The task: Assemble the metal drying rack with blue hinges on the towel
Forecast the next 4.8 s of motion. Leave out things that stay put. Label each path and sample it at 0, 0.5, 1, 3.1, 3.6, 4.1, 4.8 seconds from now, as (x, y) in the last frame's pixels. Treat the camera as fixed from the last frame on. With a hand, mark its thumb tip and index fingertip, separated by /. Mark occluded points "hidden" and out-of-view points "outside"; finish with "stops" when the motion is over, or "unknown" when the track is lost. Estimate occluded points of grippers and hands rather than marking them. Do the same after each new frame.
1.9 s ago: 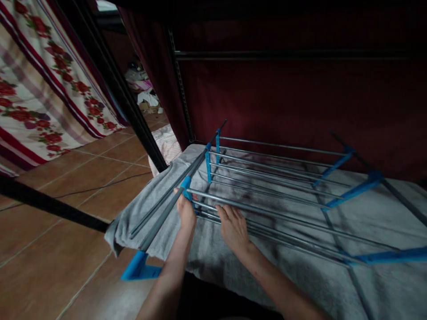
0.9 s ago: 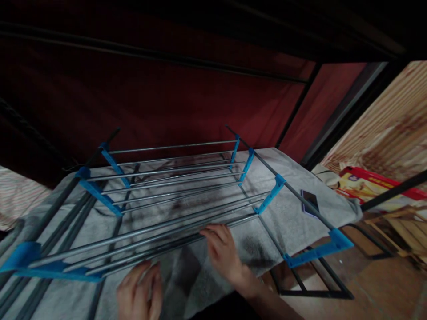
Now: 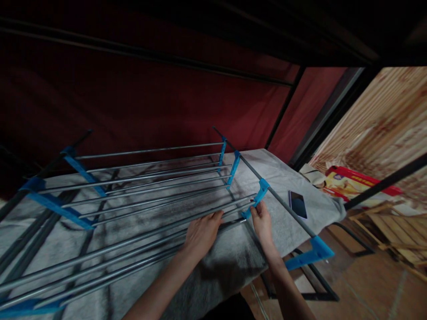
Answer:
left hand: (221, 221)/(223, 215) (219, 221)/(222, 214) (213, 231)/(222, 220) unknown
right hand: (252, 208)/(252, 200) (252, 204)/(250, 206) (250, 213)/(248, 207) (245, 226)/(243, 216) (246, 226)/(243, 216) stops

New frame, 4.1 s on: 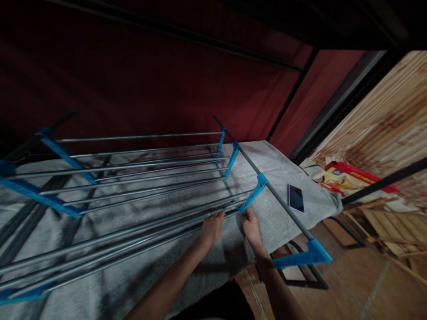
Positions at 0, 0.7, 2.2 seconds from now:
left hand: (221, 220)/(226, 218) (217, 226)/(228, 217) (216, 231)/(226, 217)

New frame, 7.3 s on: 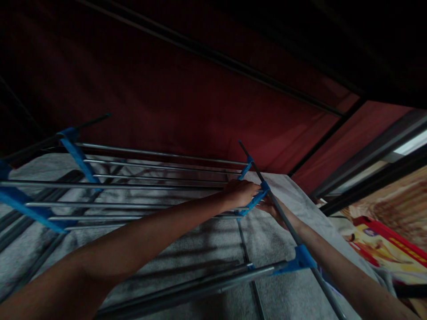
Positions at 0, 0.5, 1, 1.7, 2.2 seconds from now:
right hand: (256, 205)/(257, 196) (264, 183)/(257, 184) stops

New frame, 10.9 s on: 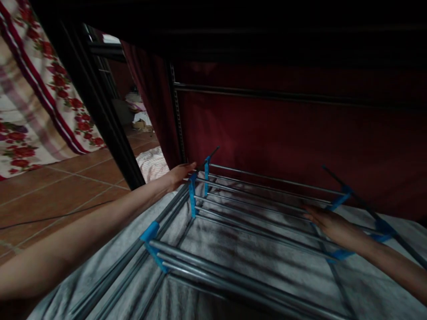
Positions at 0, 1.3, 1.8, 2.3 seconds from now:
right hand: (307, 219)/(297, 213) (308, 222)/(299, 211) (327, 231)/(318, 220) (317, 222)/(310, 218)

